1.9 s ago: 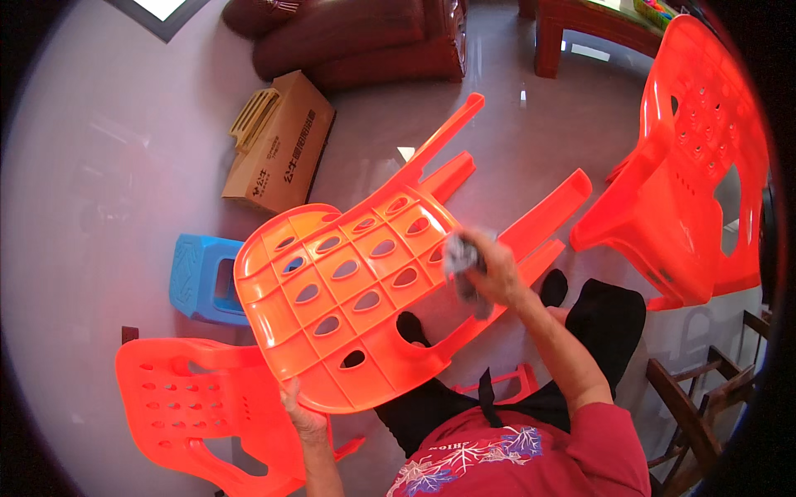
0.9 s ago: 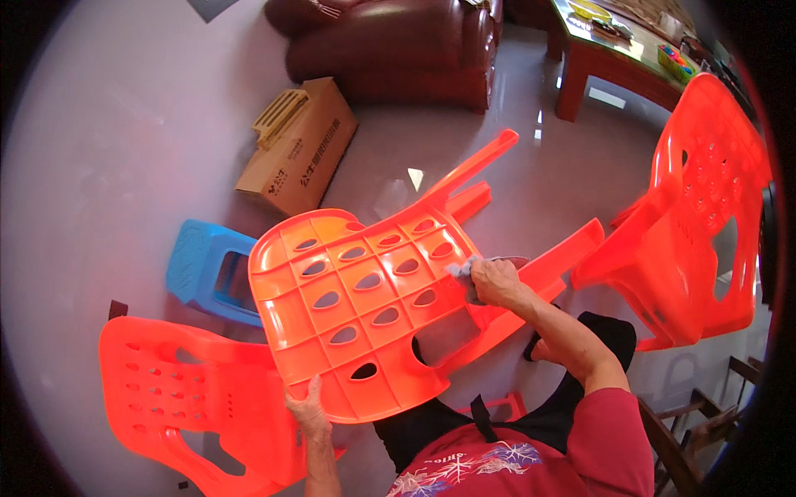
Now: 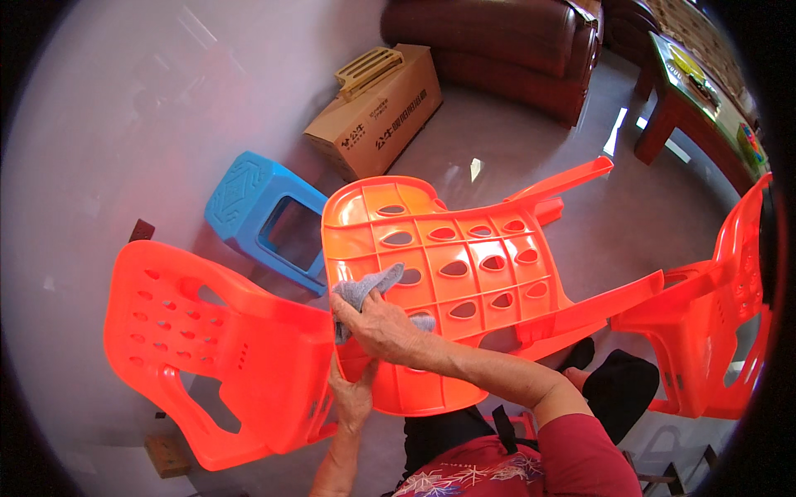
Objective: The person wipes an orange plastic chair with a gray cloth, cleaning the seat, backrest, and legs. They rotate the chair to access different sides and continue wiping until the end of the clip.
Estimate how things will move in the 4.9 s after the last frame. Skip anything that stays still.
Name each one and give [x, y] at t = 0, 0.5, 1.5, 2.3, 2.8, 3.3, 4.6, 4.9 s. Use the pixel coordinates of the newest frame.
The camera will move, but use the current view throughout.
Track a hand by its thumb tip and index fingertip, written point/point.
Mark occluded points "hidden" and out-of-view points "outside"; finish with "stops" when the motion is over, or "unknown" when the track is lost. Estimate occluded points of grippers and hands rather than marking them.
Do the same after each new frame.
orange plastic armchair: [466, 283] [464, 283] [464, 288] [461, 286] [464, 287] [466, 284] [532, 300] [592, 325]
gray cloth: [369, 293] [544, 222] [376, 303] [546, 271] [393, 329] [488, 379] [501, 387] [533, 388]
left hand: [375, 355]/[349, 338] [377, 362]/[358, 345] [352, 370]/[347, 353] [344, 349]/[342, 334] [325, 350]/[346, 333] [348, 343]/[340, 329] [399, 395]/[396, 362] [523, 398]/[524, 353]
right hand: [351, 318]/[336, 299] [542, 210]/[546, 200] [361, 330]/[352, 315] [551, 265]/[553, 253] [369, 354]/[360, 336] [493, 390]/[486, 375] [486, 400]/[494, 394] [507, 409]/[524, 397]

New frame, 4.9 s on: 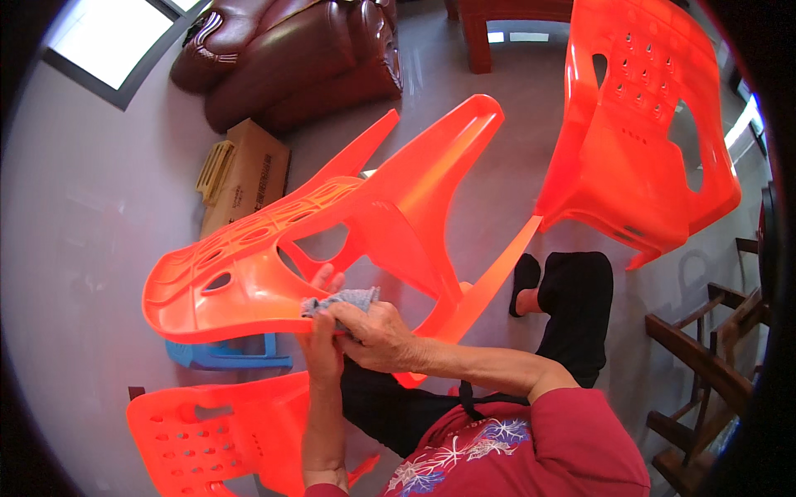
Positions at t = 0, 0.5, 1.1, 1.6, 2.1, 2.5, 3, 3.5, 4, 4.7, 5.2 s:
orange plastic armchair: [354, 217] [369, 214] [370, 219] [358, 216] [361, 212] [362, 211] [354, 210] [358, 218] [369, 227] [379, 232] [348, 236]
gray cloth: [342, 302] [438, 330] [495, 285] [440, 274] [435, 294] [476, 243] [421, 180] [436, 325] [517, 256] [490, 291] [443, 313]
left hand: [314, 310]/[318, 279] [266, 273]/[283, 264] [259, 282]/[274, 273] [266, 287]/[282, 279] [259, 289]/[276, 280] [274, 294]/[284, 278] [275, 290]/[288, 278] [278, 279]/[295, 275] [247, 276]/[261, 270] [255, 259]/[270, 258] [278, 265]/[293, 265]
right hand: [336, 333]/[329, 312] [440, 339]/[434, 323] [491, 272]/[494, 274] [456, 248]/[449, 249] [432, 284]/[418, 280] [489, 223]/[478, 221] [424, 186]/[427, 174] [445, 332]/[438, 314] [520, 253]/[528, 250] [480, 286]/[481, 273] [443, 323]/[446, 311]

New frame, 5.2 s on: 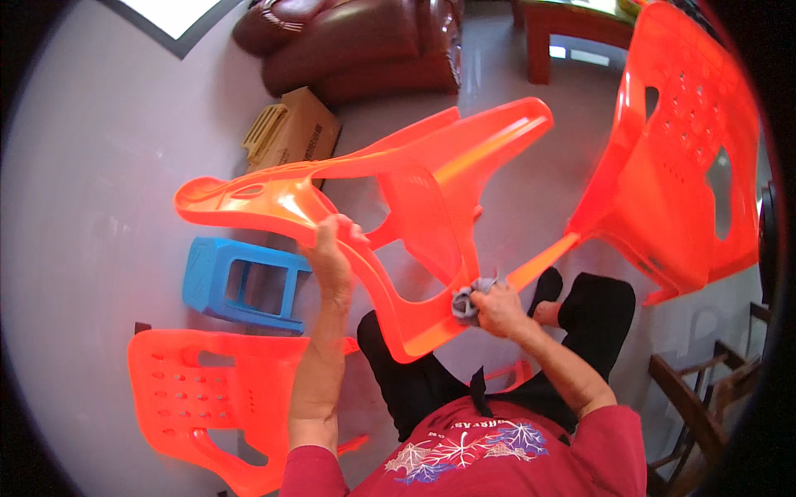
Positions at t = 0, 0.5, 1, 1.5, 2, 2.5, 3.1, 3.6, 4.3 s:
orange plastic armchair: [398, 205] [393, 186] [409, 150] [443, 148] [422, 164] [379, 104] [650, 25] hidden [752, 152]
gray cloth: [470, 299] [428, 324] [478, 337] [495, 324] [542, 339] [661, 452] hidden hidden hidden
left hand: [330, 217]/[343, 221] [371, 186]/[365, 187] [341, 216]/[317, 212] [343, 230]/[343, 229] [305, 267]/[306, 259] [218, 287]/[225, 255] [191, 235]/[226, 148] [426, 183]/[451, 91] [599, 111]/[581, 84]
right hand: [468, 309]/[473, 298] [395, 337]/[408, 317] [456, 299]/[457, 283] [469, 280]/[482, 254] [488, 264]/[501, 243] [732, 359]/[729, 252] unknown

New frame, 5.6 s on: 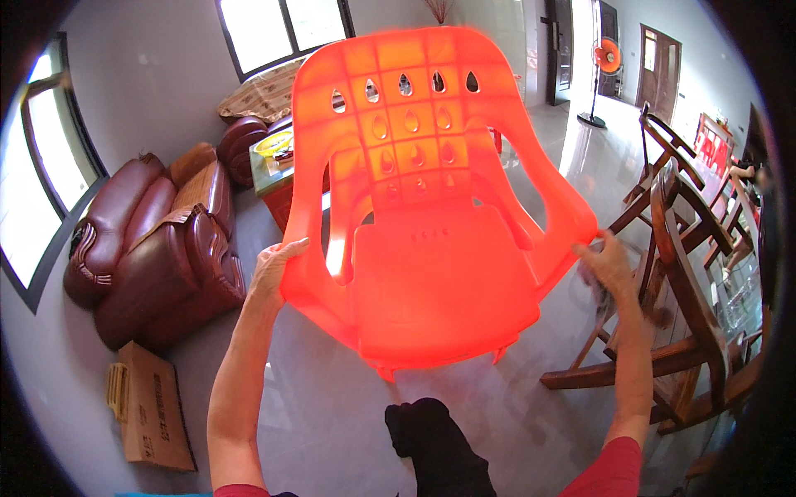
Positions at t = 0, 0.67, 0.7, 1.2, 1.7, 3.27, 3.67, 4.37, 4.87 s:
orange plastic armchair: [429, 224] [429, 238] [425, 241] [450, 240] stops
gray cloth: [599, 280] [556, 277] [556, 278] hidden hidden outside outside hidden hidden
left hand: [305, 242]/[307, 244] [337, 258]/[326, 260] [336, 261]/[325, 262] [254, 435]/[248, 430] outside unknown
right hand: [575, 248]/[591, 239] [548, 240]/[561, 242] [547, 240]/[560, 242] unknown

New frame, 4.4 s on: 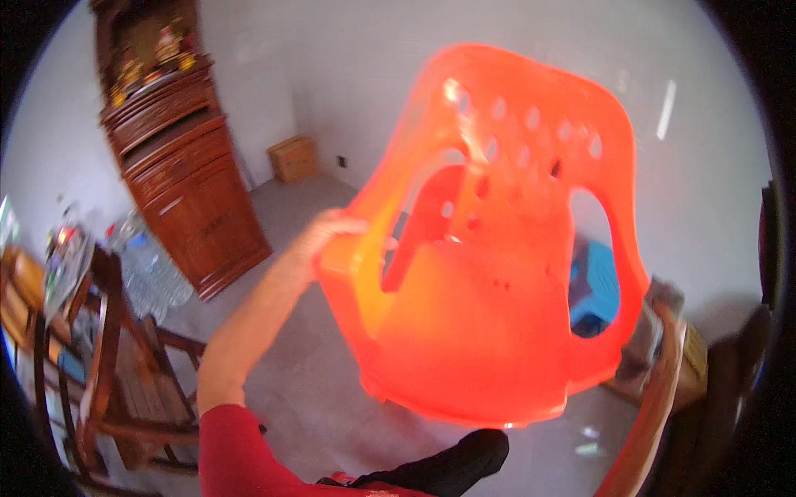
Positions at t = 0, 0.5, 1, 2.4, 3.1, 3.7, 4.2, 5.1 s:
gray cloth: [649, 329] [716, 395] hidden hidden outside outside outside outside
orange plastic armchair: [498, 267] [558, 290] [687, 446] [584, 495] outside [577, 490] [576, 485] [577, 475]
left hand: [356, 225]/[376, 221] [217, 108]/[288, 112] [668, 207]/[672, 201] [548, 476]/[559, 462] [543, 488]/[562, 475] [538, 491]/[547, 480] [535, 491]/[544, 483] outside/[541, 490]

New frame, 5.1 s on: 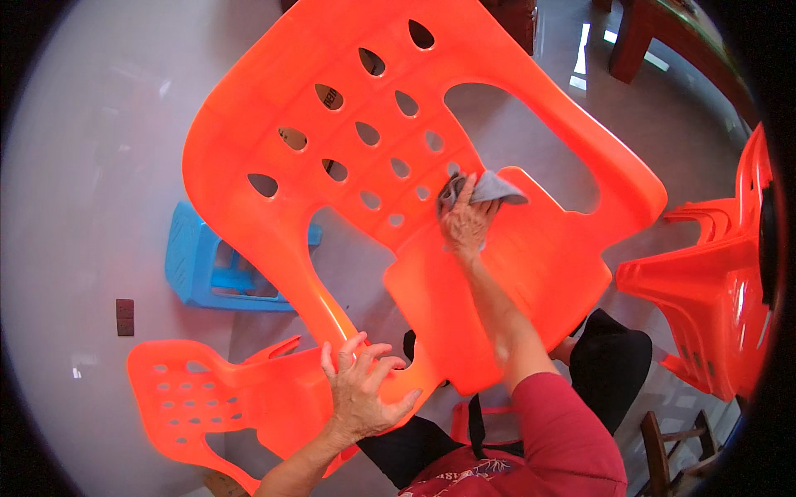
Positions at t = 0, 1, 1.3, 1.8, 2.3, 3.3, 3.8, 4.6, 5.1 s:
gray cloth: [479, 193] [571, 286] [589, 280] [466, 353] [368, 397] [274, 53] [415, 34] [414, 37] [573, 122]
orange plastic armchair: [423, 224] [459, 239] [473, 240] [448, 247] [434, 251] [414, 236] [419, 232] [435, 219] [441, 230]
left hand: [413, 393]/[397, 371] [391, 362]/[381, 354] [398, 356]/[387, 347] [391, 356]/[379, 342] [307, 358]/[334, 326] [394, 378]/[342, 350] [394, 379]/[340, 351] [386, 391]/[332, 348] [378, 375]/[335, 338]
right hand: [446, 201]/[471, 176] [548, 293]/[570, 274] [595, 274]/[593, 264] [480, 347]/[468, 352] [384, 415]/[360, 388] [274, 57]/[264, 26] [389, 25]/outside [405, 61]/[401, 14] [581, 117]/[587, 105]

